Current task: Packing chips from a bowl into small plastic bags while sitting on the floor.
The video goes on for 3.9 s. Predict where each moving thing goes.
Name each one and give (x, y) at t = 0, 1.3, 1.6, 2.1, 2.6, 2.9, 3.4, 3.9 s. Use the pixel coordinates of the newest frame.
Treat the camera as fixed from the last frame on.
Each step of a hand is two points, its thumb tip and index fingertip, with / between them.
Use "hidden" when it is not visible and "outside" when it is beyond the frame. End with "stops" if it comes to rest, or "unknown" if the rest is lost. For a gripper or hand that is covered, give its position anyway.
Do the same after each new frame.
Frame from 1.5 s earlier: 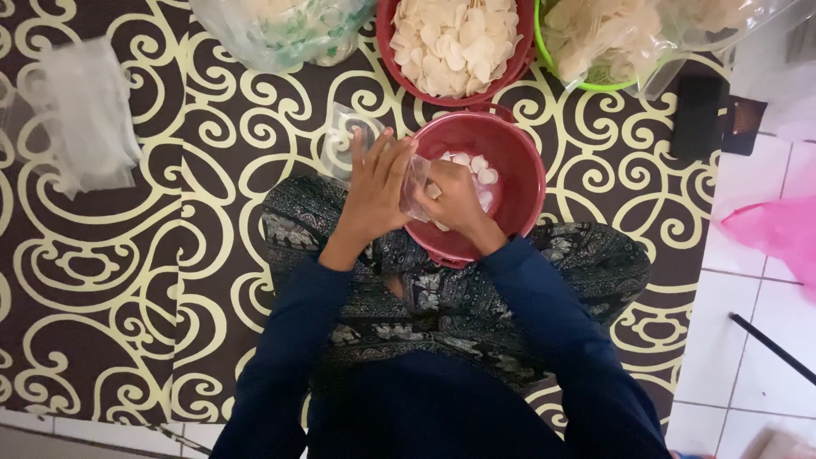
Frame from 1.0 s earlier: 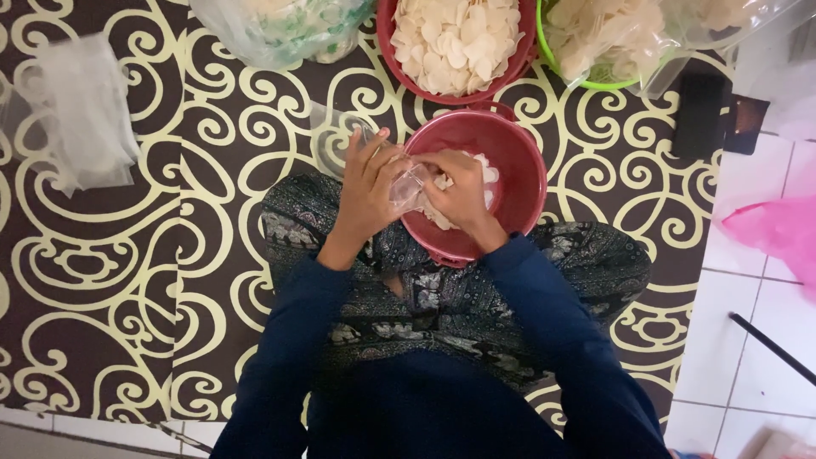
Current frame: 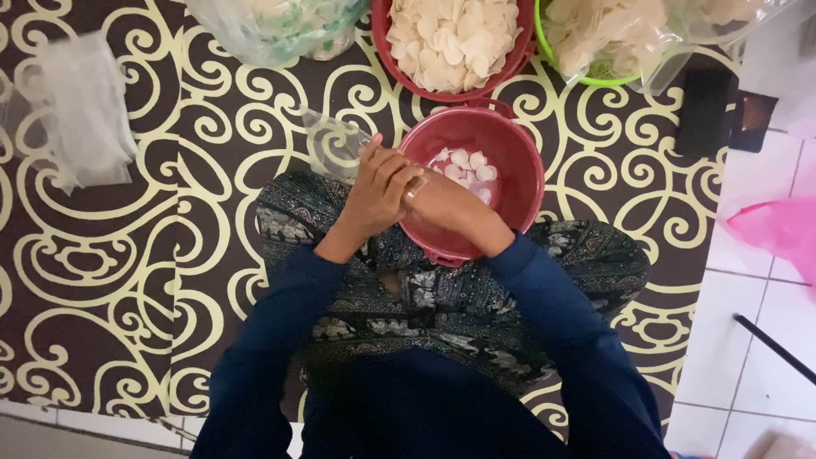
small clear plastic bag: (361, 156) (366, 147) (370, 145) (379, 155) stops
pinch of white chips: hidden hidden hidden hidden (440, 144) (413, 171) (407, 160) hidden
left hand: (423, 178)/(420, 162) (414, 166)/(387, 126) (417, 172)/(391, 133) (414, 186)/(401, 132) (414, 192)/(401, 129) (419, 192)/(402, 130) stops
right hand: (410, 194)/(402, 186) (474, 175)/(478, 147) (478, 185)/(477, 154) (466, 172)/(465, 165) (449, 146)/(444, 141) (426, 169)/(424, 165) stops

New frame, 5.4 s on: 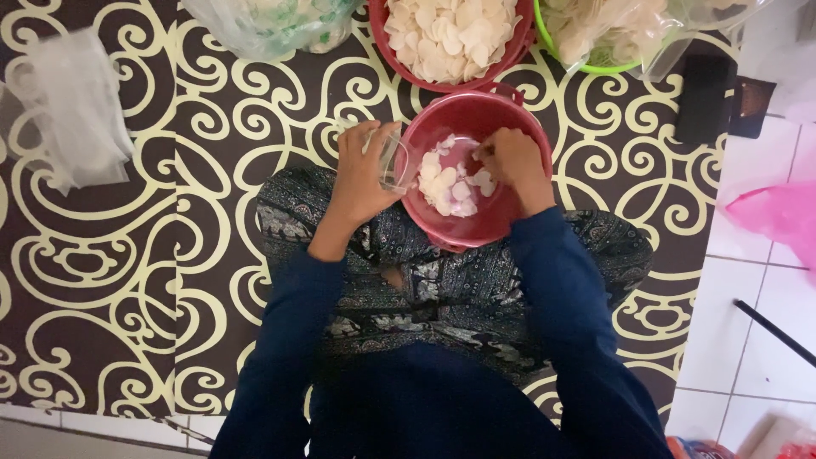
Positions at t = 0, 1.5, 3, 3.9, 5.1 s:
right hand: (485, 155)/(483, 156) (467, 183)/(461, 171) (449, 189)/(460, 169) (465, 190)/(470, 175) (407, 181)/(408, 166)

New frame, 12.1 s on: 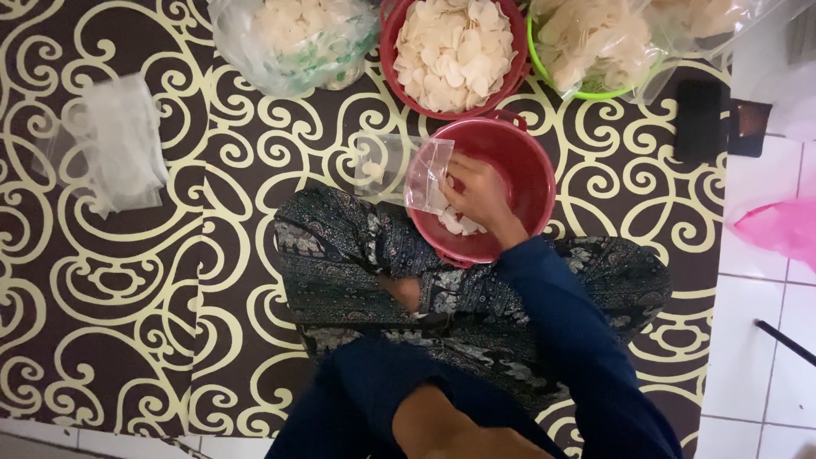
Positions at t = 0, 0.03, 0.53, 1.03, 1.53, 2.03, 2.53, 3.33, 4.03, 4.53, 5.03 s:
small clear plastic bag: (400, 170) (401, 169) (401, 172) (402, 171) (402, 172) (405, 166) (394, 166) (371, 163) (377, 164) stops
pinch of white chips: hidden hidden hidden hidden hidden hidden hidden hidden hidden (437, 158) (419, 183)
right hand: (438, 181)/(436, 173) (438, 181)/(437, 172) (440, 182)/(439, 179) (443, 180)/(434, 163) (442, 181)/(434, 163) (437, 176)/(435, 169) (423, 189)/(421, 167) (458, 183)/(461, 169) (441, 189)/(444, 182) (445, 169)/(445, 169) (430, 191)/(431, 186)

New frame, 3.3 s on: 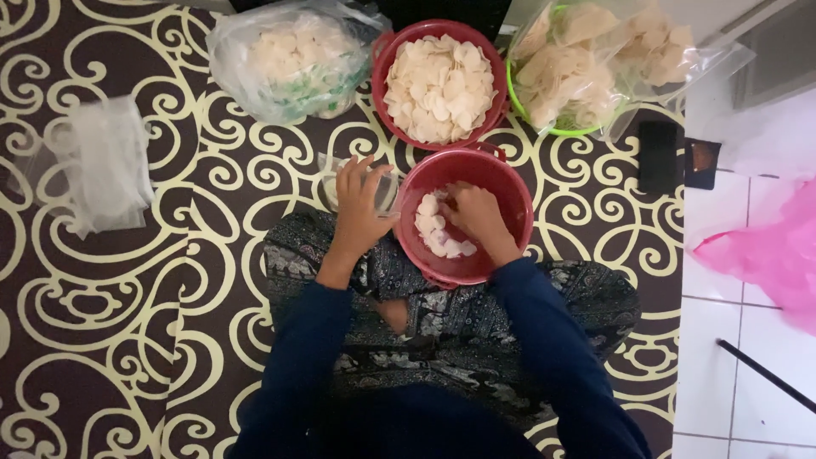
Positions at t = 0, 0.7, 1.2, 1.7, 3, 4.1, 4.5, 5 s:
small clear plastic bag: (363, 187) (369, 189) (375, 191) (374, 193) (382, 193) stops
pinch of white chips: hidden hidden (427, 184) (409, 207) hidden hidden hidden hidden
left hand: (399, 211)/(391, 166) (402, 217)/(388, 164) (412, 216)/(390, 163) (420, 228)/(408, 168) (419, 217)/(388, 157) (418, 218)/(391, 159) (425, 235)/(412, 172) (426, 229)/(405, 170)
right hand: (445, 208)/(447, 195) (429, 213)/(431, 206) (434, 195)/(434, 195) (420, 215)/(421, 211) (438, 226)/(434, 217) (431, 213)/(432, 205) (417, 214)/(421, 208) (436, 211)/(439, 202)

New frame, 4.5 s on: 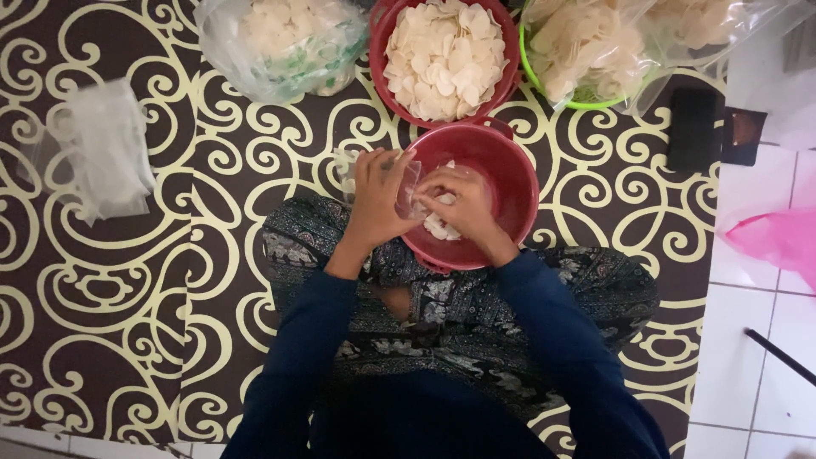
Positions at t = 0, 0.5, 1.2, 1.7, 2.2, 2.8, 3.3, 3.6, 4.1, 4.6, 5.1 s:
pinch of white chips: hidden hidden hidden (435, 181) (420, 189) (421, 185) hidden hidden hidden hidden hidden
pinch of white chips: hidden hidden hidden hidden hidden hidden hidden hidden hidden (442, 166) (409, 194)
right hand: (419, 197)/(423, 191) (442, 192)/(445, 182) (441, 222)/(440, 211) (441, 186)/(442, 175) (424, 197)/(430, 187) (423, 196)/(424, 183) (442, 217)/(443, 188) (439, 237)/(432, 214) (429, 226)/(436, 216) (448, 175)/(447, 166) (419, 202)/(419, 187)

